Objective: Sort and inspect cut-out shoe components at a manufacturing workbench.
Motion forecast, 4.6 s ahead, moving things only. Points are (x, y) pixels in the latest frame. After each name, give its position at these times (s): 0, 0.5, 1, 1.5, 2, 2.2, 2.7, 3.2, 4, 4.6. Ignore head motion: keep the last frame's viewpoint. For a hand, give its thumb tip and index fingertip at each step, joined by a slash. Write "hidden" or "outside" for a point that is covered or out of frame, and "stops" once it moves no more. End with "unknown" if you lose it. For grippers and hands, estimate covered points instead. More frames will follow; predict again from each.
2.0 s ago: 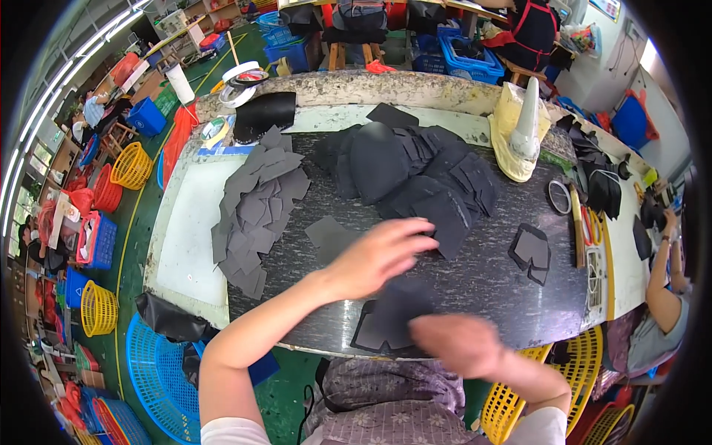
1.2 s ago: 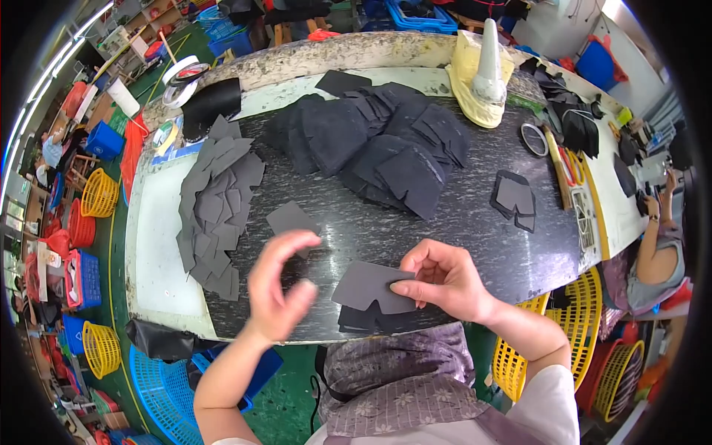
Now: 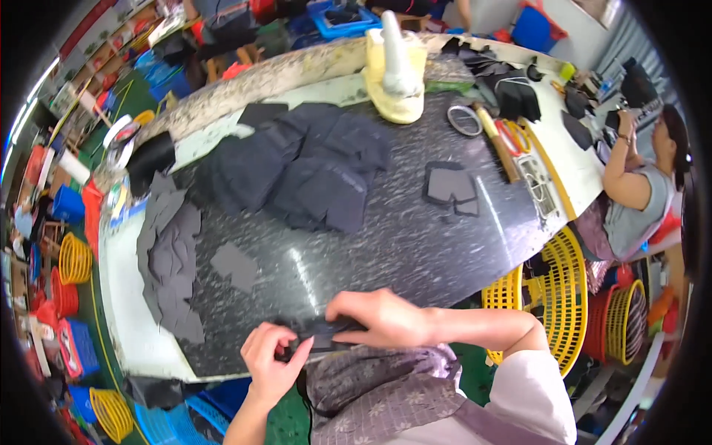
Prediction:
gray notched insert piece: (323, 335) (454, 181) stops
gray notched insert piece: (235, 266) (235, 266) (235, 266) (273, 289) (334, 300) (349, 302) (359, 314) (355, 300) (363, 297) hidden
black notched fabric piece: (325, 329) (452, 176) stops
black notched fabric piece: (325, 191) (320, 184) (453, 176) (348, 293) (349, 287) (350, 285) (350, 285) (350, 285) (350, 285) hidden
black notched fabric piece: hidden hidden hidden hidden (328, 195) (328, 195) (328, 195) (328, 195) (369, 167) (356, 294)
left hand: (302, 337)/(294, 338) (334, 257)/(323, 207) (340, 260)/(346, 224) (271, 286)/(255, 279) (322, 304)/(308, 281) (334, 303)/(322, 277) (353, 335)/(347, 312) (337, 315)/(324, 270) (362, 253)/(374, 218) (196, 248)/(173, 222)
right hand: (350, 327)/(344, 299) (350, 225)/(339, 206) (421, 211)/(401, 190) (371, 313)/(356, 289) (367, 292)/(357, 288) (380, 300)/(369, 284) (381, 343)/(372, 316) (374, 303)/(364, 285) (386, 187)/(372, 183) (201, 238)/(185, 219)

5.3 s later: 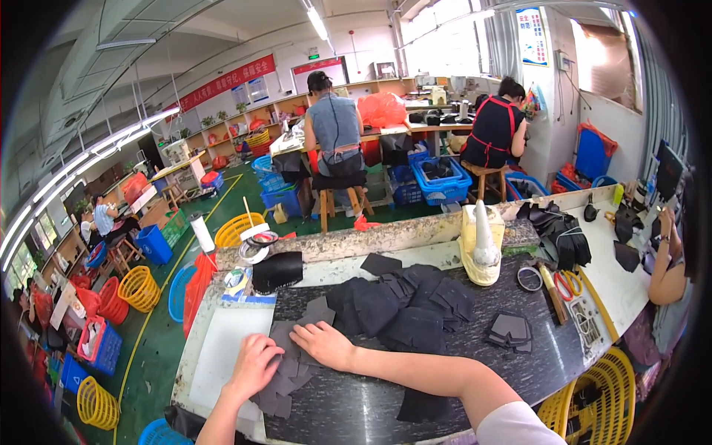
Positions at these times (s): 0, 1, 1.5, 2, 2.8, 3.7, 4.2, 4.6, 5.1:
gray notched insert piece: hidden hidden hidden (304, 419) outside (426, 408) (422, 408) (431, 410) (431, 410)
black notched fabric piece: hidden hidden hidden hidden (415, 328) (415, 328) (415, 328) (412, 325) (427, 304)
left hand: (281, 363)/(283, 355) (300, 414)/(302, 406) (263, 377)/(272, 364) (304, 417)/(305, 407) outside (413, 415)/(417, 402) (388, 408)/(384, 408) (437, 379)/(444, 347) (428, 375)/(436, 342)
right hand: (308, 348)/(292, 333) (320, 346)/(299, 329) (301, 359)/(276, 349) (316, 396)/(300, 377) outside (435, 402)/(431, 385) (443, 423)/(436, 394) (429, 339)/(421, 328) (446, 304)/(442, 304)

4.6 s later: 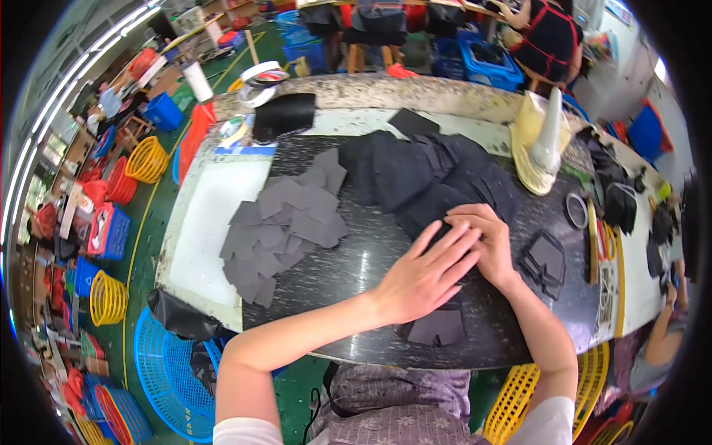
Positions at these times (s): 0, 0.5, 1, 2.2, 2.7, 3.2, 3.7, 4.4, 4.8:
gray notched insert piece: hidden hidden hidden (345, 238) (396, 331) (417, 390) (426, 376) (420, 372) (423, 313)
black notched fabric piece: (439, 211) (464, 190) (408, 309) (426, 302) stops
left hand: (452, 291)/(473, 255) (443, 282)/(463, 243) (292, 229)/(272, 195) (298, 259)/(304, 234) (300, 264)/(319, 247) (397, 384)/(416, 360) (367, 304)/(378, 265) (387, 382)/(397, 354) (400, 324)/(408, 309)
right hand: (456, 237)/(450, 219) (488, 199)/(482, 197) (406, 295)/(394, 270) (365, 260)/(361, 255) (431, 325)/(423, 319) (447, 386)/(441, 382) (458, 365)/(454, 358) (443, 372)/(435, 355) (434, 310)/(435, 298)

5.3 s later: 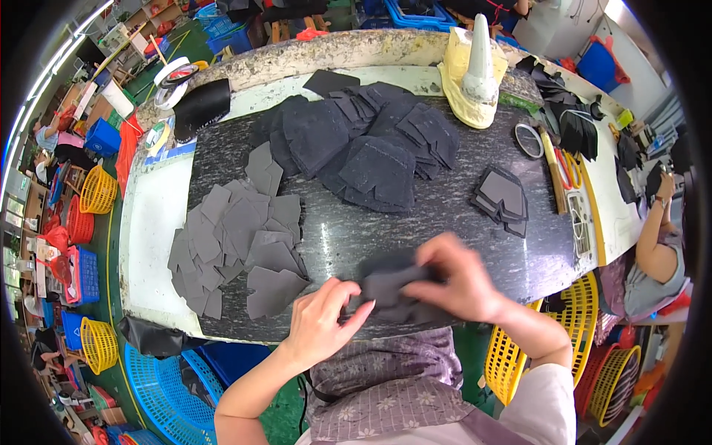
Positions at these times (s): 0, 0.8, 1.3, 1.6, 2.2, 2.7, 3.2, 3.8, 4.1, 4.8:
gray notched insert piece: (392, 286) (470, 223) (509, 186) stops
gray notched insert piece: hidden hidden hidden hidden hidden hidden hidden (275, 275) (276, 303) (347, 389)
black notched fabric piece: (395, 273) (474, 212) (508, 182) stops
black notched fabric piece: (378, 170) (471, 108) (392, 268) stops
gray notched insert piece: hidden hidden (280, 286) (284, 298) (278, 329) (270, 305) (255, 303) hidden hidden hidden
left hand: (362, 300)/(357, 291) (400, 252)/(400, 197) (279, 287)/(275, 257) (268, 300)/(268, 295) (265, 320)/(261, 320) (262, 283)/(255, 283) (250, 287)/(241, 288) (236, 277)/(250, 261) (255, 283)/(265, 268) (267, 309)/(266, 310)
right hand: (424, 278)/(438, 248) (485, 138)/(474, 129) (308, 283)/(287, 256) (290, 285)/(279, 281) (308, 306)/(301, 298) (351, 342)/(337, 336) (365, 378)/(358, 369) (296, 270)/(278, 247) (317, 311)/(285, 302) (340, 366)/(324, 357)

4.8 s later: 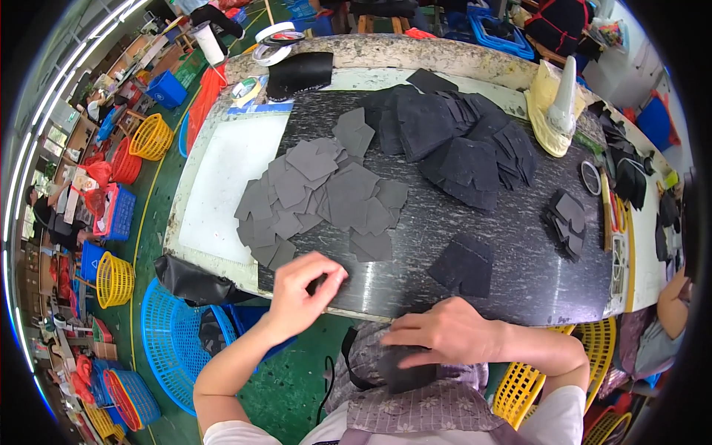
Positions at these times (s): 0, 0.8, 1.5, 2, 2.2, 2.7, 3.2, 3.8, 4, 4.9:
gray notched insert piece: (405, 367) (427, 307) (470, 288) (466, 272) (464, 272) (468, 269) hidden hidden hidden hidden
gray notched insert piece: hidden hidden hidden hidden hidden hidden (437, 231) (442, 270) (453, 276) (486, 250)
black notched fabric piece: hidden hidden (470, 169) (470, 169) (470, 169) (464, 166) (470, 261) (471, 249) (471, 249) (502, 249)
left hand: (341, 275)/(340, 275) (426, 319)/(434, 292) (449, 313)/(460, 278) (442, 279)/(461, 237) (441, 275)/(456, 240) (450, 228)/(458, 216) (449, 173)/(466, 180) (453, 267)/(456, 238) (452, 277)/(456, 246) (428, 257)/(431, 244)
right hand: (400, 344)/(387, 332) (441, 323)/(449, 302) (472, 315)/(472, 300) (478, 288)/(479, 274) (473, 288)/(473, 278) (473, 188)/(471, 172) (459, 312)/(472, 265) (476, 277)/(466, 257) (473, 289)/(478, 258) (516, 262)/(530, 240)

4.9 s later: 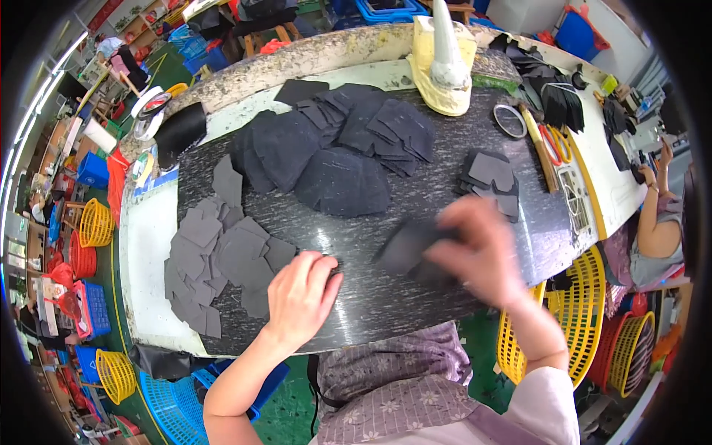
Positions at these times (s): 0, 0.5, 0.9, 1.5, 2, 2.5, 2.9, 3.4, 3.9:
white cone-shaped glue pot lid: (447, 50) (447, 50) (447, 50) (472, 36) (513, 51) stops
yellow glue brush: hidden hidden hidden (464, 69) (464, 69) (520, 88) (420, 273) (429, 263) (503, 76)
gray notched insert piece: (403, 251) (504, 183) stops
black notched fabric piece: (421, 245) (501, 178) stops
black notched fabric piece: (345, 180) (338, 180) (391, 273) (384, 279) stops
left hand: (344, 277)/(339, 266) (373, 264)/(375, 240) (352, 237)/(361, 206) (422, 104)/(427, 69) (436, 111)/(444, 76) (373, 232)/(382, 216) (370, 325)/(377, 312) (365, 326)/(374, 314) (358, 328)/(364, 317)
right hand: (441, 254)/(449, 226) (358, 205)/(348, 192) (442, 275)/(433, 255) (469, 13)/(470, 21) (515, 47)/(528, 44) (529, 79)/(525, 80) (432, 275)/(419, 264) (439, 261)/(430, 251) (513, 66)/(503, 59)

